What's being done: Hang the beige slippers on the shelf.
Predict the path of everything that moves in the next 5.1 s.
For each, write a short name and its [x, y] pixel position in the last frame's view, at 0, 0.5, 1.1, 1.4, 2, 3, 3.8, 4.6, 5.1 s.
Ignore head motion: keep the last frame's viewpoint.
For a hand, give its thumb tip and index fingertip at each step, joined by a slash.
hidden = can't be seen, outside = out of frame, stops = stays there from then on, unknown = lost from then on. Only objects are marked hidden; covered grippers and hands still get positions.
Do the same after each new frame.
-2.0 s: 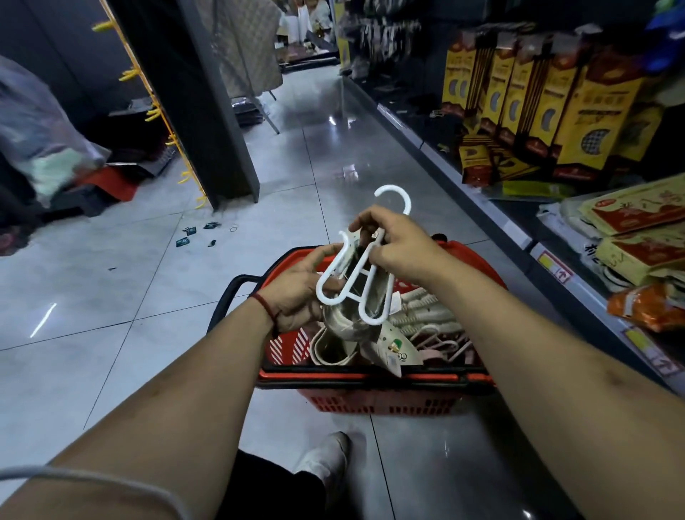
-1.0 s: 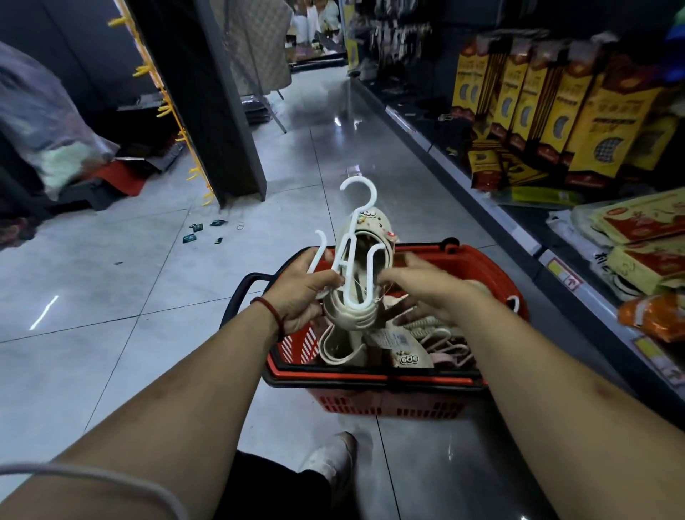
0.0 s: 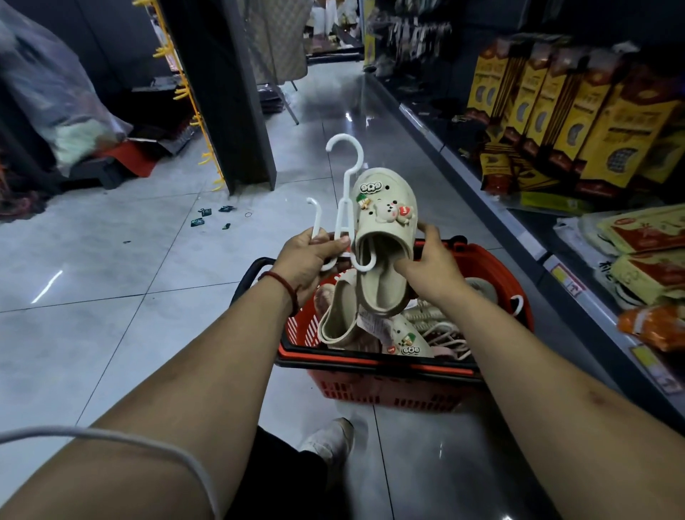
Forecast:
white plastic shoe hanger: [345, 212] [340, 207] [340, 197] [347, 194] [346, 214] [406, 165] [381, 188] [413, 233] [394, 267]
beige clog slipper with charms: [384, 238] [382, 238] [376, 227] [379, 219] [386, 239] [444, 191] [425, 209] [448, 254] [431, 277]
beige clog slipper with charms: [341, 315] [341, 315] [341, 315] [341, 315] [341, 315] [358, 305] [336, 262] [371, 298] [375, 309]
left hand: [348, 243]/[327, 243] [344, 235]/[323, 238] [345, 228]/[324, 230] [350, 230]/[325, 232] [355, 250]/[327, 247] [337, 323]/[340, 325] [329, 262]/[327, 273] [362, 311]/[374, 307] [355, 303]/[341, 274]
right hand: [393, 256]/[413, 223] [394, 251]/[413, 223] [377, 264]/[403, 220] [373, 247]/[412, 208] [370, 254]/[407, 235] [422, 205]/[469, 190] [407, 225]/[453, 200] [429, 258]/[472, 247] [419, 283]/[454, 264]

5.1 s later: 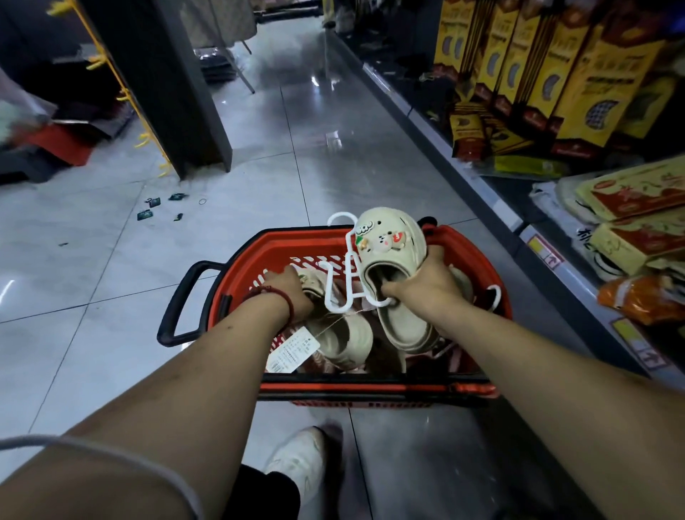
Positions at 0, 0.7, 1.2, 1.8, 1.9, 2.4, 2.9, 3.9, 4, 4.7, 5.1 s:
white plastic shoe hanger: [351, 266] [357, 245] [343, 228] [296, 241] [299, 238] [318, 241] [390, 224] hidden hidden hidden hidden
beige clog slipper with charms: [395, 274] [407, 252] [406, 220] [364, 238] [361, 251] [362, 267] [436, 239] outside outside hidden hidden
beige clog slipper with charms: [332, 319] [325, 278] [328, 282] [285, 276] [281, 271] [285, 275] [343, 254] outside outside hidden hidden
left hand: [311, 310]/[293, 275] [300, 264]/[327, 231] [323, 262]/[330, 246] [301, 254]/[297, 254] [301, 245]/[294, 247] [322, 245]/[321, 245] [390, 252]/[388, 215] outside unknown
right hand: [381, 284]/[421, 256] [387, 273]/[437, 236] [378, 257]/[439, 202] [343, 292]/[395, 206] [345, 304]/[391, 213] [323, 272]/[332, 263] [399, 230]/[403, 258] unknown

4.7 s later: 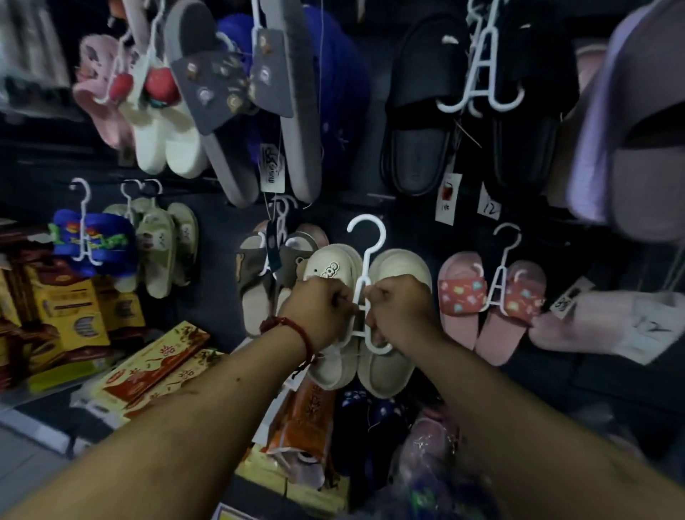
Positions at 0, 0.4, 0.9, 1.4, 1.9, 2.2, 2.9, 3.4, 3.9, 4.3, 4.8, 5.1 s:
white plastic shoe hanger: [364, 287] [358, 277] [377, 280] [385, 258] [382, 252] [385, 259] [385, 259] hidden hidden hidden hidden hidden
beige clog slipper with charms: [394, 319] [391, 306] [403, 317] [405, 290] [405, 275] [408, 278] [408, 278] hidden hidden hidden hidden hidden
beige clog slipper with charms: [333, 313] [327, 299] [345, 306] [361, 278] [360, 260] [360, 271] [360, 271] hidden hidden hidden hidden hidden
left hand: [348, 303]/[338, 316] [348, 295]/[346, 301] [364, 292]/[359, 303] [374, 266]/[373, 271] [370, 266]/[373, 263] [350, 295]/[341, 277] outside unknown
right hand: [366, 286]/[368, 313] [364, 275]/[368, 301] [378, 276]/[379, 299] [383, 253]/[386, 271] [377, 271]/[378, 270] [377, 292]/[384, 275] [18, 509]/[51, 423] outside outside outside outside outside

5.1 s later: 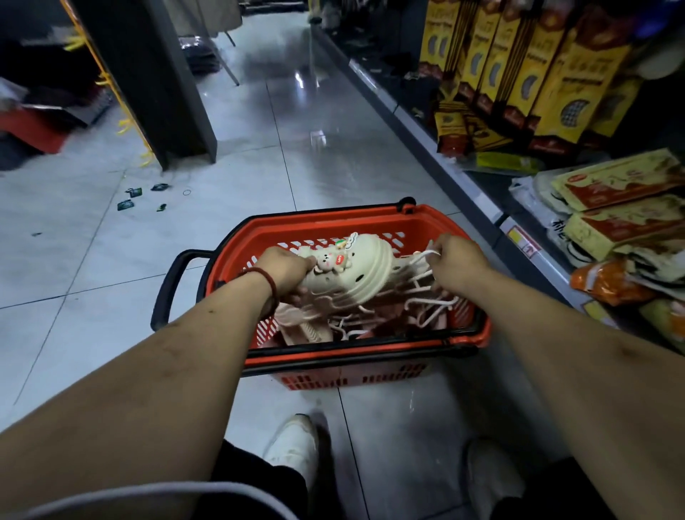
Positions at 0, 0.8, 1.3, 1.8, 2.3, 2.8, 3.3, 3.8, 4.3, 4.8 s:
beige clog slipper with charms: [340, 272] [346, 241] [365, 237] [375, 232] [372, 208] [380, 240] [391, 221] [385, 217] stops
white plastic shoe hanger: [420, 270] [435, 209] [387, 198] [359, 212] [346, 202] [355, 205] [354, 225] [340, 210] [342, 203] [338, 205]
left hand: [314, 260]/[311, 274] [342, 238]/[338, 236] [363, 222]/[373, 219] [367, 225]/[371, 217] [357, 215]/[360, 212] [363, 217]/[371, 212] [358, 233]/[356, 243] [346, 220]/[348, 226] [347, 219]/[345, 219] [344, 218]/[343, 219]
right hand: [430, 255]/[431, 256] [466, 201]/[455, 211] [414, 217]/[401, 225] [402, 252]/[374, 231] [367, 238]/[389, 192] [401, 235]/[397, 227] [413, 224]/[415, 203] [406, 227]/[415, 220] [402, 232]/[412, 223] [399, 234]/[410, 228]

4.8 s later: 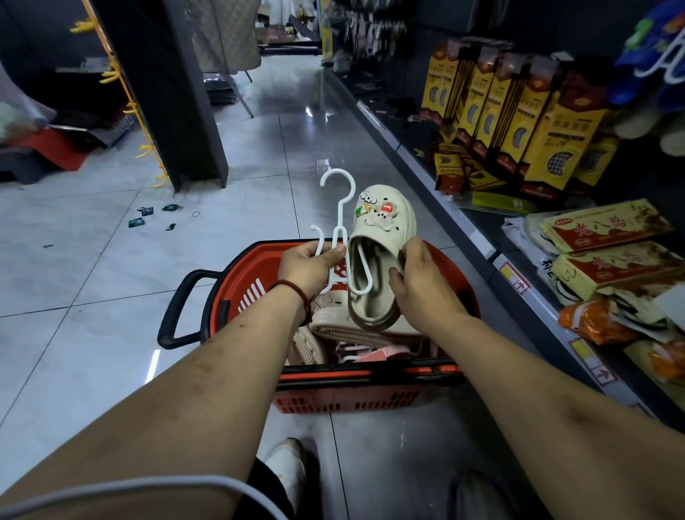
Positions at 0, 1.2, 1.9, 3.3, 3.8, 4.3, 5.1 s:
beige clog slipper with charms: [379, 254] [383, 265] [367, 257] [300, 258] [350, 291] [369, 302] [371, 312]
beige clog slipper with charms: [360, 326] [360, 326] [360, 326] [361, 322] [383, 232] [381, 235] [367, 226]
white plastic shoe hanger: [340, 238] [348, 243] [322, 230] [251, 237] [312, 258] [355, 269] [347, 269]
left hand: [345, 250]/[345, 251] [348, 255]/[350, 257] [325, 240]/[327, 242] [254, 252]/[260, 249] [310, 269]/[311, 271] [347, 283]/[344, 281] [349, 277]/[341, 256]
right hand: [394, 266]/[404, 262] [380, 241]/[408, 237] [384, 295]/[391, 238] [356, 322]/[360, 308] [370, 273]/[363, 258] [394, 274]/[378, 252] [375, 292]/[356, 256]

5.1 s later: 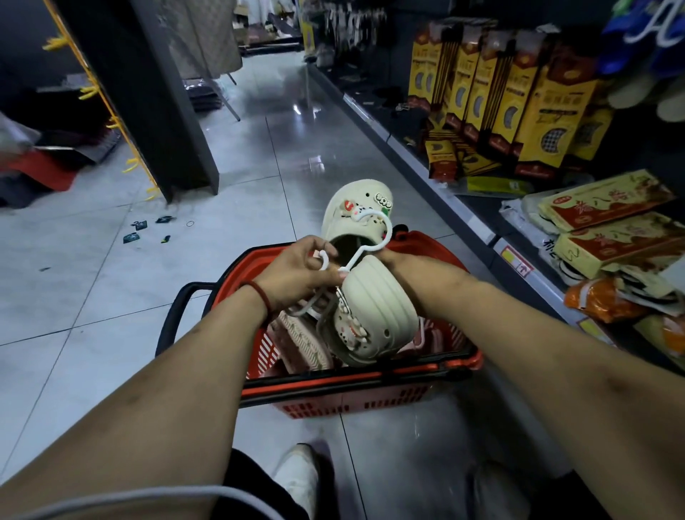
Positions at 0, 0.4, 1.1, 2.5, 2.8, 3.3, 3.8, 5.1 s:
beige clog slipper with charms: [369, 313] [363, 318] [380, 304] [402, 302] [412, 289] [405, 287] [409, 298] [373, 280]
beige clog slipper with charms: [356, 225] [348, 237] [334, 240] [341, 246] [346, 255] [343, 265] [350, 282] [311, 305]
white plastic shoe hanger: [340, 270] [331, 281] [336, 275] [372, 272] [388, 261] [374, 264] [381, 277] [337, 275]
left hand: [343, 279]/[333, 258] [336, 292]/[332, 236] [348, 280]/[341, 237] [326, 273]/[324, 265] [329, 285]/[322, 279] [325, 308]/[326, 252] [340, 313]/[330, 254] [327, 235]/[329, 250]
right hand: [371, 292]/[349, 256] [361, 297]/[345, 274] [350, 250]/[349, 240] [400, 226]/[409, 247] [417, 216]/[422, 242] [385, 216]/[399, 241] [386, 230]/[399, 251] [354, 275]/[363, 237]

